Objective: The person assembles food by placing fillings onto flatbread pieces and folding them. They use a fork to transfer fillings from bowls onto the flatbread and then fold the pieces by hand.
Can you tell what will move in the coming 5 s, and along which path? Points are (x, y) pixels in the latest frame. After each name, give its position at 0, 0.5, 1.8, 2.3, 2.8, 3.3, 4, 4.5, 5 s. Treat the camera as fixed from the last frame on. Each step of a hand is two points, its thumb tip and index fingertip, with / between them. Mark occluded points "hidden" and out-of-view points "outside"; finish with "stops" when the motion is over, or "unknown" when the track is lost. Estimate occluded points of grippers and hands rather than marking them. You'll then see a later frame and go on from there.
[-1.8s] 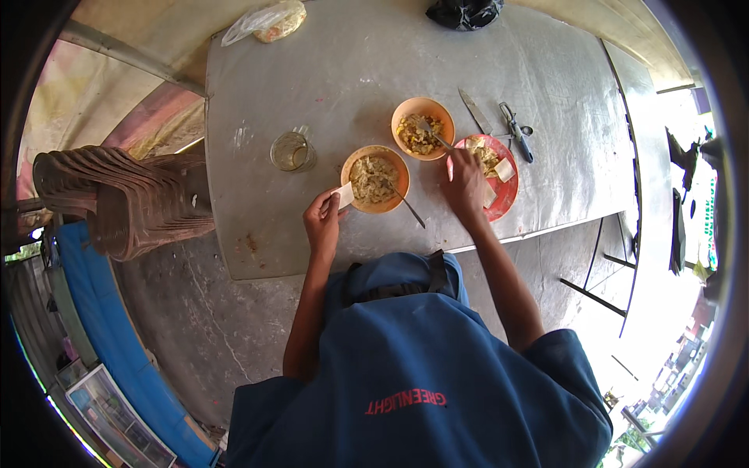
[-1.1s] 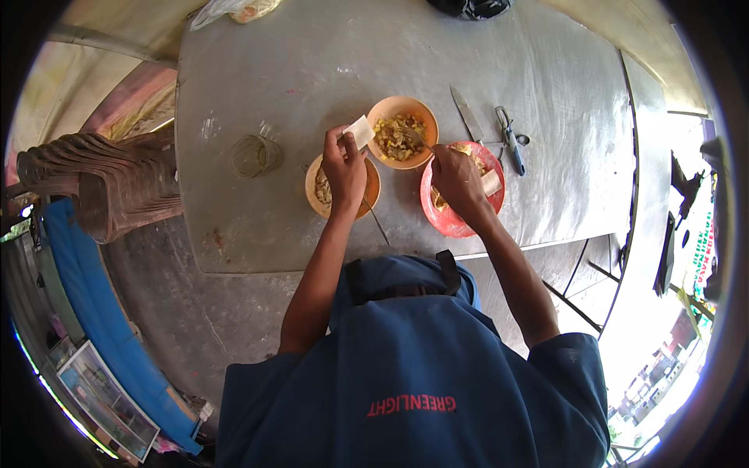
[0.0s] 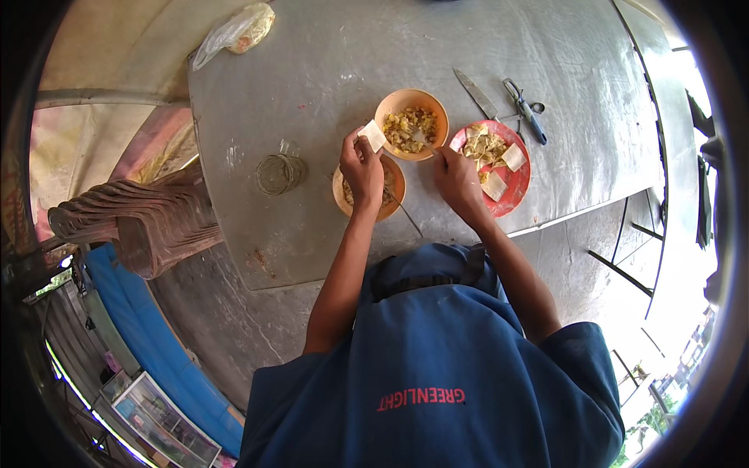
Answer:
small square flatbread piece: (372, 136) (373, 133) (391, 135) (408, 133) (377, 151) (372, 147) (371, 140) (374, 137) (379, 136)
metal fork: (431, 145) (411, 150) (426, 144) (432, 148) (443, 120) (419, 137) (414, 152) (405, 156) (405, 157)
left hand: (364, 136)/(365, 128) (361, 138)/(358, 133) (379, 130)/(385, 124) (398, 131)/(403, 128) (370, 147)/(373, 142) (366, 144)/(368, 140) (358, 134)/(364, 131) (367, 138)/(366, 131) (369, 137)/(371, 130)
right hand: (439, 156)/(437, 156) (419, 166)/(422, 167) (447, 160)/(438, 156) (456, 181)/(451, 161) (455, 138)/(455, 139) (428, 147)/(432, 153) (425, 158)/(423, 157) (415, 166)/(418, 170) (410, 166)/(406, 174)

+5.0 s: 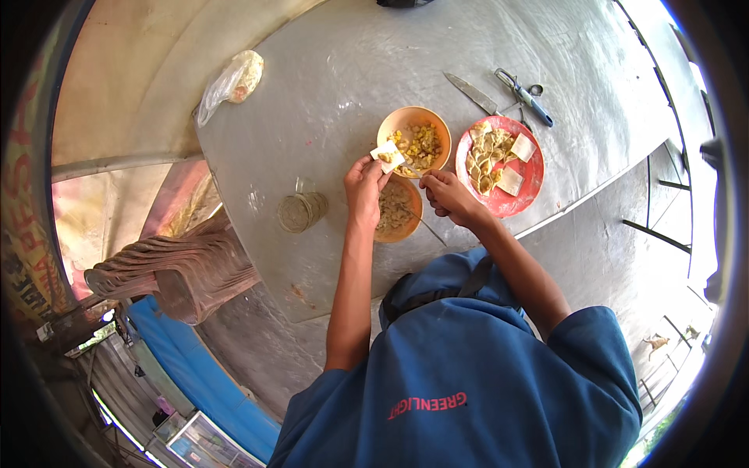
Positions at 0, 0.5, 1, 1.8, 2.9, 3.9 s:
small square flatbread piece: (387, 157) (387, 150) (394, 149) (368, 157) (373, 160) (409, 143)
metal fork: (417, 172) (429, 155) (423, 160) (445, 143) stops
left hand: (378, 160)/(379, 152) (378, 156)/(379, 147) (381, 157)/(386, 149) (358, 161)/(361, 154) (366, 167)/(366, 160) (393, 150)/(407, 141)
right hand: (424, 180)/(421, 188) (443, 168)/(441, 174) (450, 182)/(439, 161) (469, 151)/(460, 140) (456, 131)/(451, 128) (467, 152)/(458, 139)

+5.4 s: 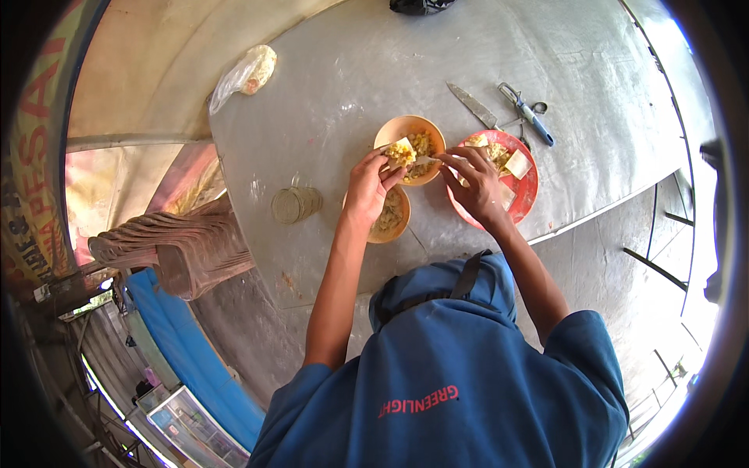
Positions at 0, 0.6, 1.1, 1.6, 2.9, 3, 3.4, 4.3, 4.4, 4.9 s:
small square flatbread piece: (399, 154) (411, 155) (402, 184) (380, 210) (345, 240) (344, 235) (353, 227) (346, 217) stops
metal fork: (437, 159) (446, 156) (453, 154) stops
left hand: (382, 156)/(394, 150) (398, 161)/(405, 154) (391, 188)/(402, 181) (379, 222)/(379, 203) (347, 253)/(347, 230) (339, 248)/(346, 226) (350, 233)/(358, 219) (332, 217)/(345, 209) stops
right hand: (446, 171)/(440, 157) (420, 174)/(408, 162) (409, 192)/(409, 161) (394, 215)/(392, 183) (364, 242)/(358, 234) (363, 237)/(358, 229) (373, 236)/(360, 227) (378, 219)/(367, 199) (374, 217)/(365, 198) (376, 216)/(367, 209)

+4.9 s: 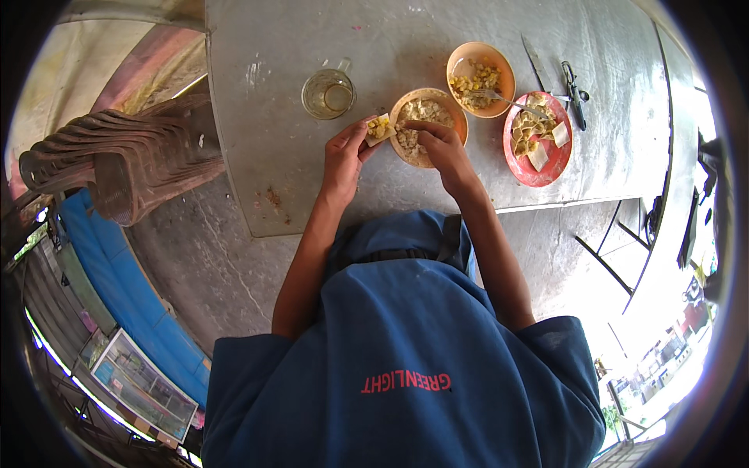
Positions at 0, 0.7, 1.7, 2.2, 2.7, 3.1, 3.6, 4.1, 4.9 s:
small square flatbread piece: (378, 129) (411, 134) (435, 157) (463, 174) (474, 164) (487, 149) (487, 149) (468, 157) (457, 145)
left hand: (363, 123)/(376, 117) (391, 118)/(410, 120) (425, 160)/(436, 146) (460, 194)/(462, 161) (467, 179)/(465, 150) (469, 162)/(468, 141) (476, 161)/(470, 133) (479, 177)/(472, 146) (465, 163)/(458, 137)
right hand: (419, 136)/(404, 126) (439, 158)/(432, 143) (452, 170)/(458, 162) (485, 185)/(515, 182) (493, 165)/(523, 170) (503, 161)/(522, 140) (502, 162)/(534, 164) (490, 167)/(515, 154) (484, 159)/(502, 142)

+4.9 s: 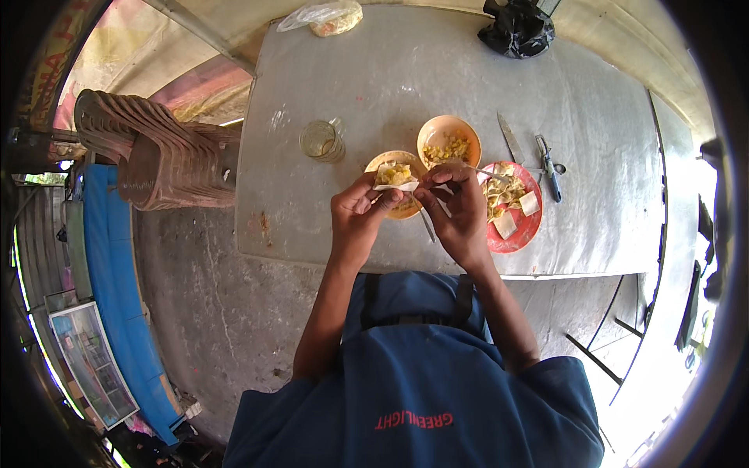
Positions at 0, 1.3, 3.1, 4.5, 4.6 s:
small square flatbread piece: (396, 178) (393, 185) (367, 166) (383, 182) (383, 182)
left hand: (398, 190)/(398, 173) (388, 196)/(391, 179) (359, 176)/(371, 167) (368, 186)/(380, 172) (369, 186)/(380, 172)
right hand: (422, 195)/(435, 179) (402, 199)/(410, 192) (369, 208)/(380, 156) (395, 202)/(391, 179) (394, 203)/(390, 180)

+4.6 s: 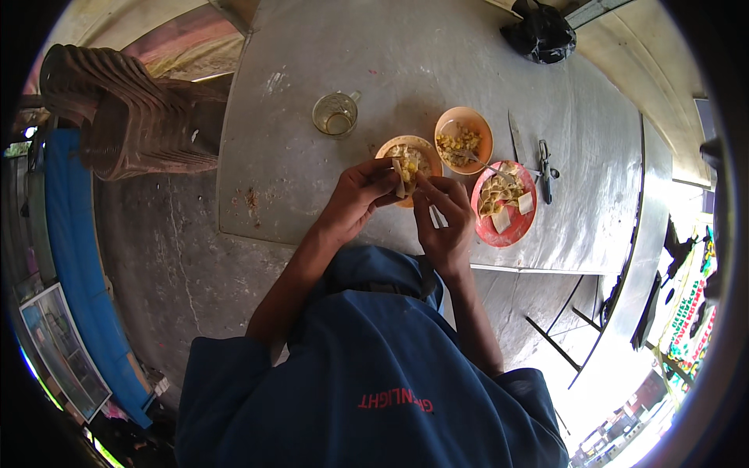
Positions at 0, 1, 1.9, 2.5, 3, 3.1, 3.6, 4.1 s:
small square flatbread piece: (407, 173) (435, 180) (458, 200) (476, 188) (481, 192) (482, 195) (473, 188) (462, 180)
left hand: (390, 174)/(400, 159) (424, 187)/(428, 167) (442, 201)/(447, 187) (457, 189)/(461, 177) (465, 198)/(466, 183) (465, 202)/(467, 187) (461, 201)/(465, 182) (444, 188)/(450, 174)
right hand: (418, 198)/(419, 173) (437, 203)/(461, 178) (466, 217)/(484, 194) (487, 208)/(508, 192) (489, 204)/(514, 205) (490, 204)/(515, 208) (477, 200)/(503, 208) (477, 200)/(504, 190)

